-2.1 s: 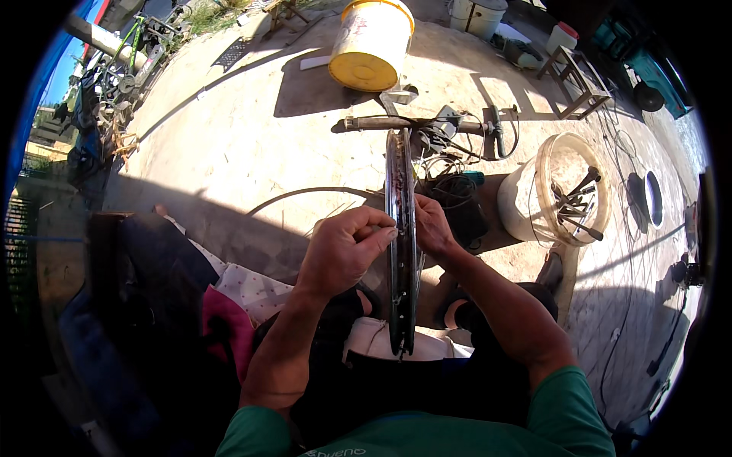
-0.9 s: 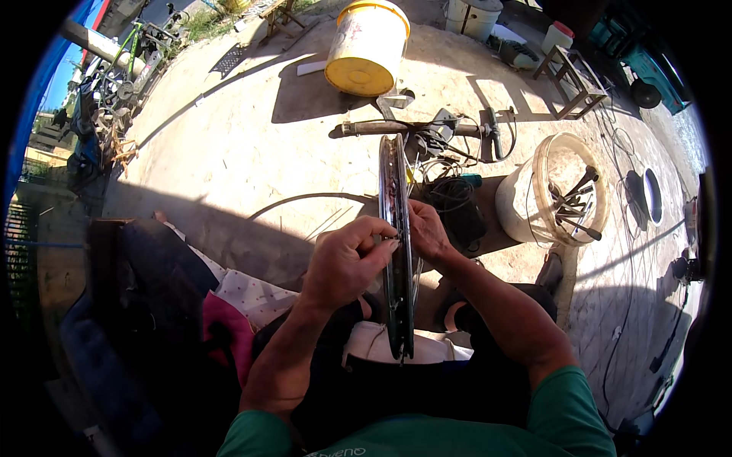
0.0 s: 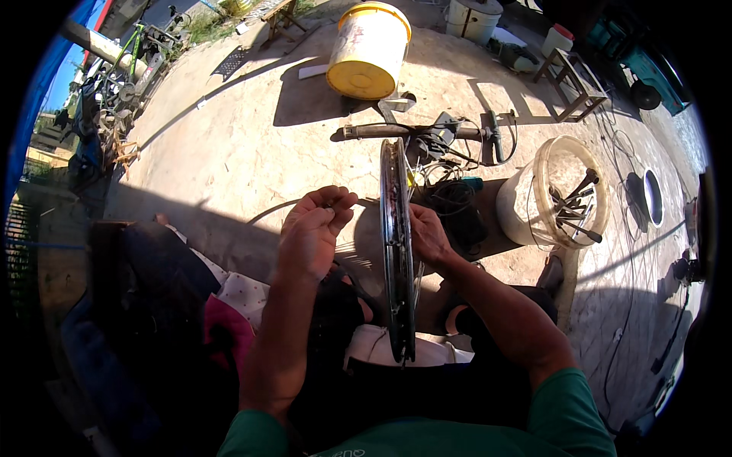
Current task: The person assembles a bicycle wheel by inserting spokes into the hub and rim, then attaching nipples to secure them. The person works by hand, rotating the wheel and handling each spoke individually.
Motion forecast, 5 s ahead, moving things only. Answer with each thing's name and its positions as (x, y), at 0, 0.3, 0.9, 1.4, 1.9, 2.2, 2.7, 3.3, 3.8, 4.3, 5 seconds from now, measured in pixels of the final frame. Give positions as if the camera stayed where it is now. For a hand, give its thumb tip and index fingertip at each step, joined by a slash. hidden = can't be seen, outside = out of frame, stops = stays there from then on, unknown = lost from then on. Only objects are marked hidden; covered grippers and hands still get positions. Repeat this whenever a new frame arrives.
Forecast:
small metal spoke nipple: (354, 199) (341, 186) (341, 179) (361, 186) (376, 195) hidden hidden hidden hidden hidden hidden
left hand: (330, 206)/(335, 187) (336, 188)/(349, 176) (335, 184)/(349, 171) (356, 190)/(360, 178) (371, 199)/(376, 189) (372, 197)/(377, 189) (377, 200)/(380, 191) (376, 200)/(382, 189) (372, 198)/(369, 195) (362, 201)/(367, 190) (371, 200)/(372, 190)
right hand: (399, 201)/(387, 224) (395, 207)/(387, 234) (387, 217)/(385, 242) stops

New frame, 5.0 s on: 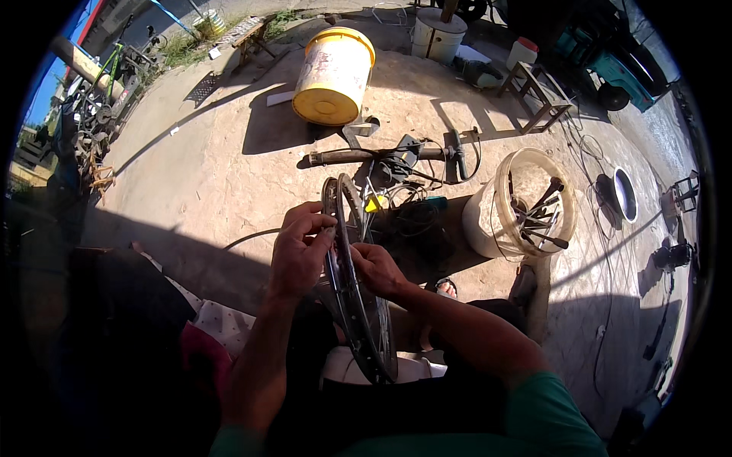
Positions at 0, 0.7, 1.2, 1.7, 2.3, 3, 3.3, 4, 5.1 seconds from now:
left hand: (331, 229)/(332, 219) (333, 232)/(323, 212) (330, 231)/(320, 214) (317, 233)/(309, 216) (315, 232)/(308, 215) (315, 233)/(309, 216) (316, 232)/(308, 216) (319, 232)/(310, 215) (333, 238)/(324, 218)
right hand: (345, 246)/(346, 267) (349, 248)/(344, 263) (365, 262)/(369, 265) (376, 283)/(376, 282) (376, 291)/(376, 285) (375, 290)/(377, 287) (373, 289)/(376, 287) (383, 287)/(382, 280) (380, 267)/(381, 273)

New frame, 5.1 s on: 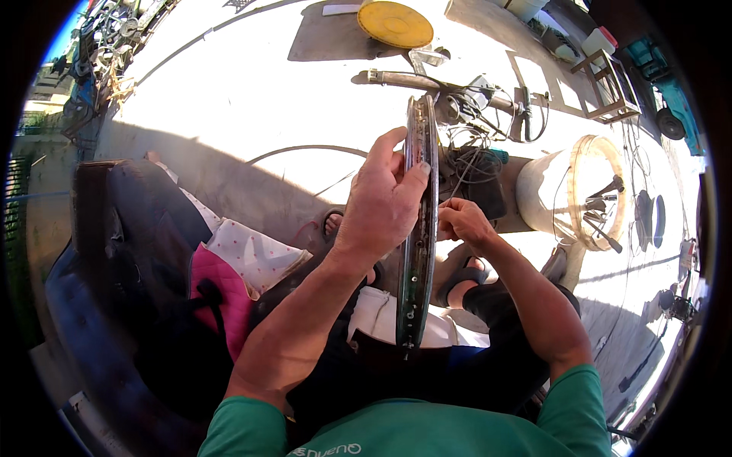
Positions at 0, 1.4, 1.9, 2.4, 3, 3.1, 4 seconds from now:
metal spoked bicycle wheel: (420, 223) (426, 238) (424, 234) (423, 232) (430, 229) (433, 227) (438, 225)
left hand: (424, 166)/(409, 139) (459, 192)/(443, 174) (456, 192)/(442, 165) (455, 191)/(441, 156) (453, 191)/(442, 153) stops
right hand: (440, 210)/(439, 217) (437, 208)/(436, 214) (442, 201)/(436, 205) (446, 193)/(437, 195) (465, 162)/(449, 157) (468, 157)/(452, 149) (467, 151)/(465, 141)

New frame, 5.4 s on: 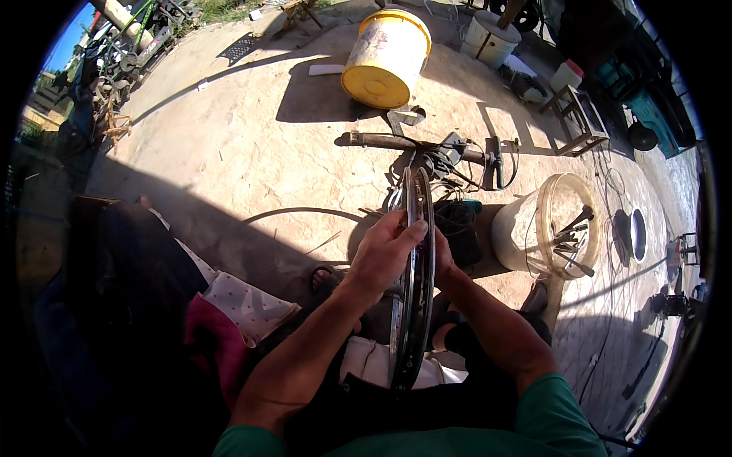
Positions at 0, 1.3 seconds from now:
metal spoked bicycle wheel: (412, 274) (405, 259)
left hand: (416, 225)/(420, 221) (398, 230)/(423, 253)
right hand: (421, 223)/(406, 227) (418, 218)/(421, 235)

